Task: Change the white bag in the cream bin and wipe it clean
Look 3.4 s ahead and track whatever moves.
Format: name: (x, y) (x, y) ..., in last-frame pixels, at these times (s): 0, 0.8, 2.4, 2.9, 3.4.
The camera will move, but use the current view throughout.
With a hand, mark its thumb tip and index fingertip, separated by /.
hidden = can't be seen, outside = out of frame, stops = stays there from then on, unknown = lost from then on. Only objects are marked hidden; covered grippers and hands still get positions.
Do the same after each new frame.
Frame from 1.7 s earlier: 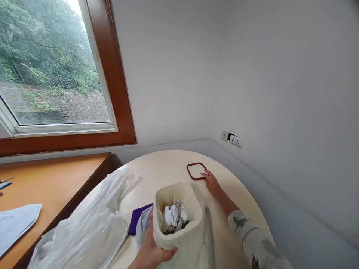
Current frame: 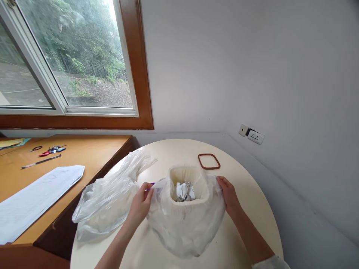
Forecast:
white bag with paper trash: (186, 212) (173, 213) (173, 218) (170, 219) (181, 184)
left hand: (155, 187)/(154, 190) (113, 201)/(114, 187) (114, 243)/(113, 250) (100, 236)/(98, 243) unknown
right hand: (217, 178)/(214, 179) (250, 196)/(238, 199) (233, 225)/(226, 204) (237, 217)/(234, 223) (260, 160)/(259, 167)

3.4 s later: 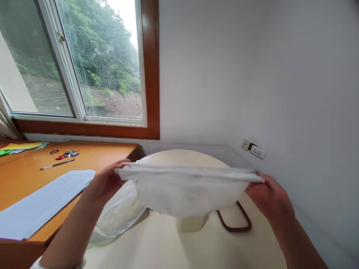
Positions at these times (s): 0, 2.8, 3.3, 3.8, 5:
cream plastic bin: (191, 215) (185, 169) (187, 156) stops
white bag with paper trash: (188, 190) (149, 186) (161, 193) (171, 199) (174, 204)
right hand: (257, 171)/(256, 178) (189, 176)/(190, 170) (182, 175)/(179, 167) (170, 185)/(167, 175) (228, 160)/(232, 164)

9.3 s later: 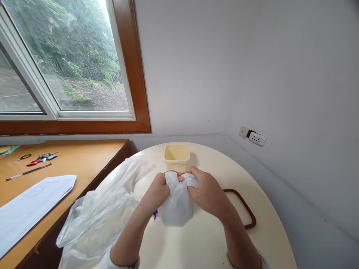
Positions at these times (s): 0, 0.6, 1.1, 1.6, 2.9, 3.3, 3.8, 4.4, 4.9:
white bag with paper trash: (177, 202) (178, 197) (173, 198) (167, 196) (176, 199) (183, 200) (185, 205) (185, 209) (176, 209)
left hand: (185, 183)/(187, 182) (180, 186)/(182, 181) (177, 178)/(180, 174) (174, 171)/(176, 171) (175, 185)/(179, 191) (184, 187)/(181, 195) (186, 185)/(190, 190) (189, 187)/(190, 190) (179, 192)/(180, 190)
right hand: (190, 185)/(185, 182) (196, 174)/(193, 159) (175, 191)/(170, 191) (176, 194)/(176, 203) (180, 185)/(179, 182) (188, 174)/(185, 173) (187, 180)/(183, 174) (188, 186)/(184, 181) (187, 188)/(187, 185)

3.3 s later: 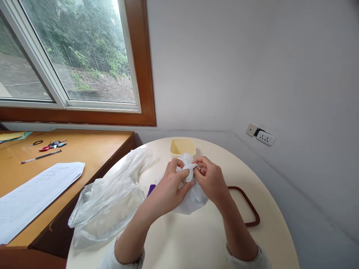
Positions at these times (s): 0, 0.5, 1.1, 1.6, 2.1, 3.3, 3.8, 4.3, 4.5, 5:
white bag with paper trash: (191, 193) (192, 198) (192, 202) (184, 202) (187, 199) (190, 209) (195, 206) (192, 211) (190, 214) (197, 208)
left hand: (192, 180)/(188, 188) (195, 179)/(198, 184) (197, 181)/(198, 184) (186, 185)/(187, 183) (186, 181)/(184, 184) (193, 186)/(194, 185) (196, 182)/(192, 181) (207, 191)/(201, 194) (206, 191)/(194, 197) (203, 191)/(206, 196)
right hand: (196, 168)/(193, 167) (195, 174)/(191, 167) (196, 180)/(192, 175) (195, 182)/(196, 179) (198, 174)/(199, 174) (206, 171)/(205, 167) (217, 167)/(219, 162) (216, 167)/(217, 161) (219, 166)/(221, 160) (221, 162)/(223, 157)

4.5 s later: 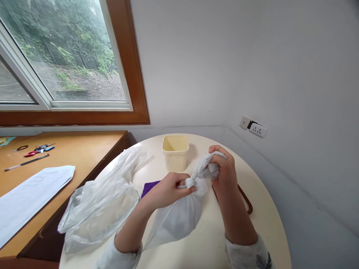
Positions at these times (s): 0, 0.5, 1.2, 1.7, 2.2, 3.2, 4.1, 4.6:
white bag with paper trash: (181, 211) (188, 205) (179, 196) (185, 203) (214, 154) stops
purple cloth: (150, 190) (150, 190) (150, 190) (150, 190) (150, 190) (150, 190) (150, 190) (151, 198)
left hand: (196, 187)/(185, 193) (193, 187)/(197, 192) (186, 179)/(188, 188) (185, 180)/(186, 185) (176, 171)/(180, 174) (170, 171)/(171, 178) (151, 167)/(158, 171) (152, 192)/(160, 184)
right hand: (208, 161)/(210, 154) (210, 156)/(213, 151) (206, 161)/(199, 159) (194, 187)/(202, 189) (222, 151)/(223, 150) (198, 172)/(198, 167) (178, 187)/(178, 177) (178, 187)/(179, 177)

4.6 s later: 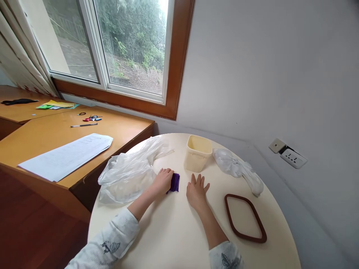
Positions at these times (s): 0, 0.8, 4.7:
cream plastic bin: (198, 153) (198, 153) (201, 195)
purple cloth: (172, 182) (181, 194) (200, 221)
left hand: (169, 179)/(176, 175) (184, 185)/(184, 186) (191, 202)/(187, 170)
right hand: (191, 184)/(193, 176) (182, 192)/(180, 185) (205, 221)/(201, 233)

